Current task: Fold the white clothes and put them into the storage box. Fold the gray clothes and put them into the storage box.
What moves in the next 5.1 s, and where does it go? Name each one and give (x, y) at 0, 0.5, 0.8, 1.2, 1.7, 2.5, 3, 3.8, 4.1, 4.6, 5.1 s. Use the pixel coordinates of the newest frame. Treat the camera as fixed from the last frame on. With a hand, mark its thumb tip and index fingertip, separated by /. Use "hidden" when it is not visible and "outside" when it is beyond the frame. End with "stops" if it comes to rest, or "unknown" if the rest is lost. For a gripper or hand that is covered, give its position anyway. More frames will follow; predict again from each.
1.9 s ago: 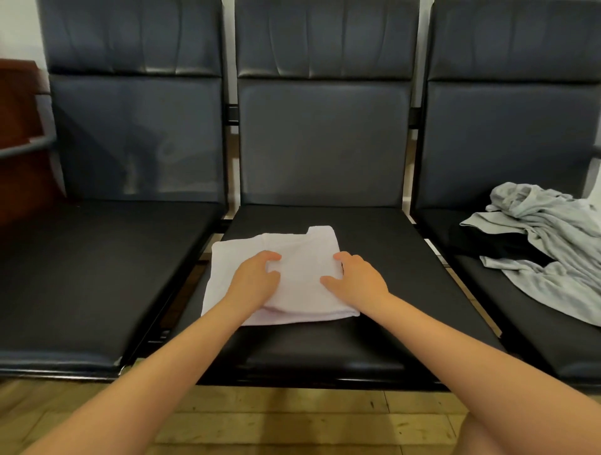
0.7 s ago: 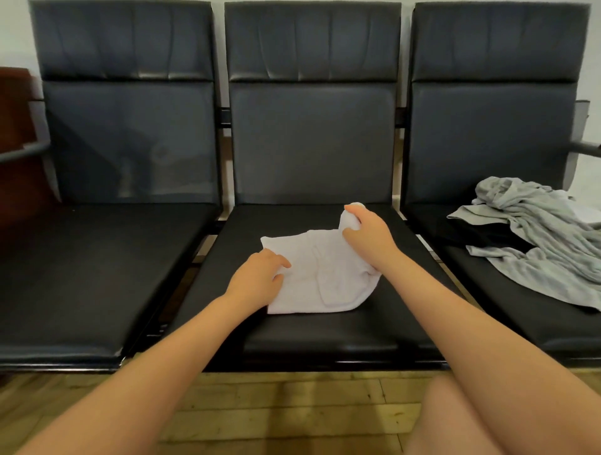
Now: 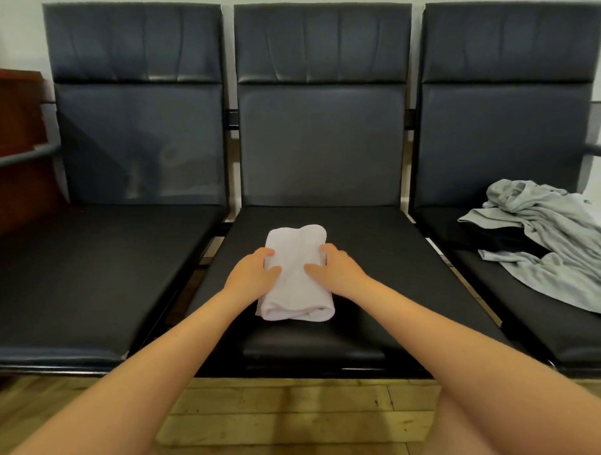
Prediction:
white folded garment: (296, 274) (315, 294) (328, 289) (335, 290) (340, 304) outside outside outside outside hidden hidden
left hand: (276, 264)/(270, 248) (275, 262)/(274, 238) (286, 266)/(276, 244) (297, 279)/(274, 243) (292, 275)/(285, 245) outside outside outside outside (365, 225)/(374, 221) (518, 239)/(506, 221)
right hand: (307, 264)/(319, 247) (330, 283)/(311, 265) (353, 264)/(358, 246) (367, 284)/(382, 262) (384, 273)/(375, 259) (114, 236)/(101, 219) outside outside (33, 348)/(26, 346) (454, 217)/(444, 217) (559, 238)/(575, 215)

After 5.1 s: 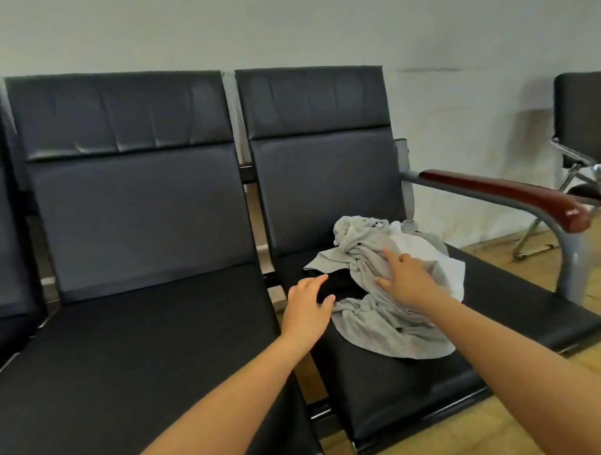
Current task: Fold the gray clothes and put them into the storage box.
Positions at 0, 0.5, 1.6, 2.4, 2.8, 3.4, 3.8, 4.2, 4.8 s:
gray tank top: (376, 258) (383, 235) (88, 275) (90, 443) (70, 434) (101, 435) (113, 431) (107, 426) (131, 416)
left hand: (331, 292)/(323, 272) (322, 269)/(324, 259) outside/(0, 230) outside outside outside (64, 429)/(68, 400) (12, 411)/(5, 404) (10, 410)/(25, 387)
right hand: (374, 276)/(385, 249) (361, 181)/(354, 185) (153, 180)/(149, 181) (60, 382)/(69, 381) (60, 385)/(43, 397) (141, 402)/(123, 414) (104, 410)/(115, 381) (119, 385)/(113, 386) (140, 373)/(149, 340)

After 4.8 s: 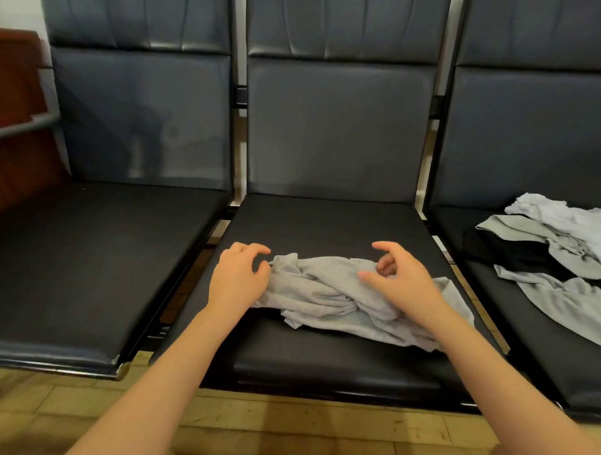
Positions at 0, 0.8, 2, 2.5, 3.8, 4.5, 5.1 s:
gray tank top: (343, 298) (330, 267) (346, 303) (334, 258) (325, 246) (319, 276) (328, 273)
left hand: (263, 260)/(268, 248) (247, 233)/(250, 219) (313, 254)/(308, 254) (260, 125)/(267, 119) (259, 134)/(266, 131) (281, 207)/(278, 211) (255, 225)/(253, 227)
right hand: (360, 269)/(369, 246) (394, 181)/(391, 180) (373, 275)/(369, 264) (408, 187)/(404, 173) (394, 149)/(388, 153) (371, 214)/(375, 225) (406, 241)/(404, 240)

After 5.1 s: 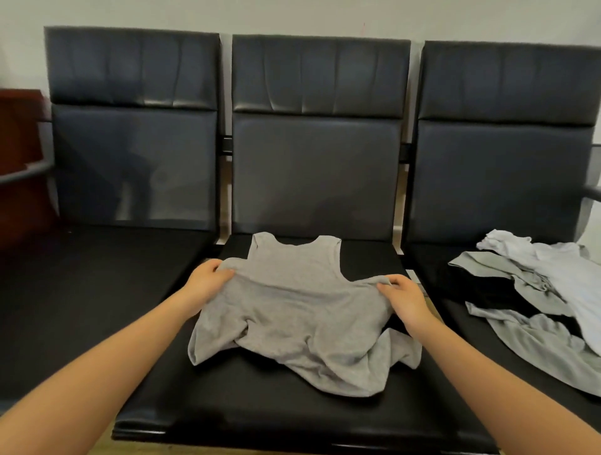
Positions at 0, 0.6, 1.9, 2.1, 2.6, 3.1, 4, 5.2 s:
gray tank top: (305, 314) (303, 299) (302, 302) (307, 297) (305, 304) (298, 309) (312, 375) (300, 351)
left hand: (234, 268)/(233, 269) (226, 248)/(221, 231) (244, 303)/(257, 299) (219, 243)/(227, 231) (245, 324)/(245, 290) (219, 254)/(223, 241) (214, 342)/(224, 318) (246, 282)/(246, 269)
right hand: (379, 281)/(378, 280) (373, 257)/(390, 248) (360, 304)/(349, 299) (391, 246)/(385, 234) (366, 310)/(364, 283) (413, 250)/(409, 234) (440, 347)/(420, 325) (345, 283)/(349, 282)

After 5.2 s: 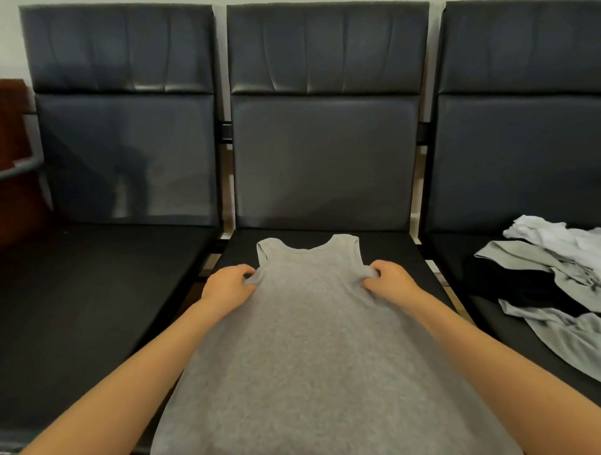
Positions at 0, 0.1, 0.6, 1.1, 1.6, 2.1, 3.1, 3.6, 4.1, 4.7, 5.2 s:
gray tank top: (315, 356) (316, 351) (316, 353) (308, 331) (317, 293) (330, 375) (326, 362) (322, 338) (319, 355) (319, 355) (317, 332)
left hand: (253, 283)/(253, 268) (248, 280)/(250, 264) (232, 264)/(241, 259) (276, 248)/(265, 233) (265, 178)/(266, 170) (279, 315)/(291, 299) (280, 273)/(283, 263) (277, 248)/(272, 243) (273, 305)/(273, 296) outside/(303, 407) (277, 360)/(288, 339)
right hand: (361, 281)/(366, 280) (368, 268)/(371, 265) (381, 268)/(378, 259) (338, 242)/(351, 238) (353, 184)/(353, 187) (370, 310)/(370, 307) (357, 264)/(354, 263) (355, 251)/(359, 237) (349, 319)/(347, 305) (349, 454)/(344, 434) (340, 367)/(335, 348)

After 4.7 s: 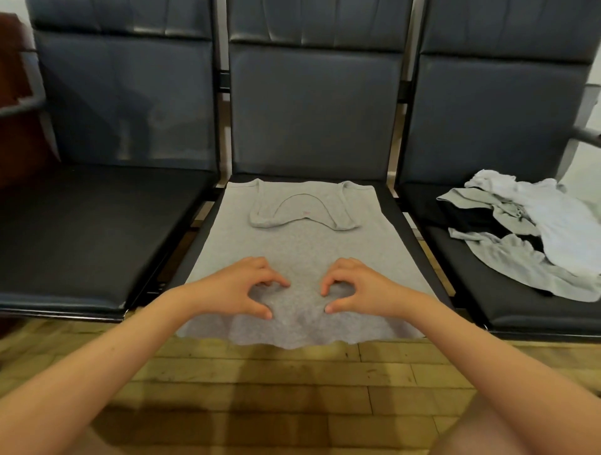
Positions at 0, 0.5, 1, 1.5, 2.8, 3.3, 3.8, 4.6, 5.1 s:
gray tank top: (303, 263) (303, 244) (305, 241) (308, 238) (302, 238) (316, 273) (316, 244) (315, 238) (314, 238)
left hand: (275, 312)/(291, 285) (272, 259)/(280, 246) (288, 280)/(292, 273) (270, 267)/(281, 256) (230, 233)/(241, 227) (235, 274)/(243, 268) (232, 197)/(242, 195) (239, 208)/(241, 197) (272, 255)/(273, 237)
right hand: (323, 310)/(320, 297) (319, 264)/(316, 252) (321, 273)/(319, 275) (350, 267)/(343, 265) (369, 246)/(366, 240) (391, 282)/(389, 276) (400, 202)/(398, 201) (396, 215)/(401, 209) (399, 243)/(405, 229)

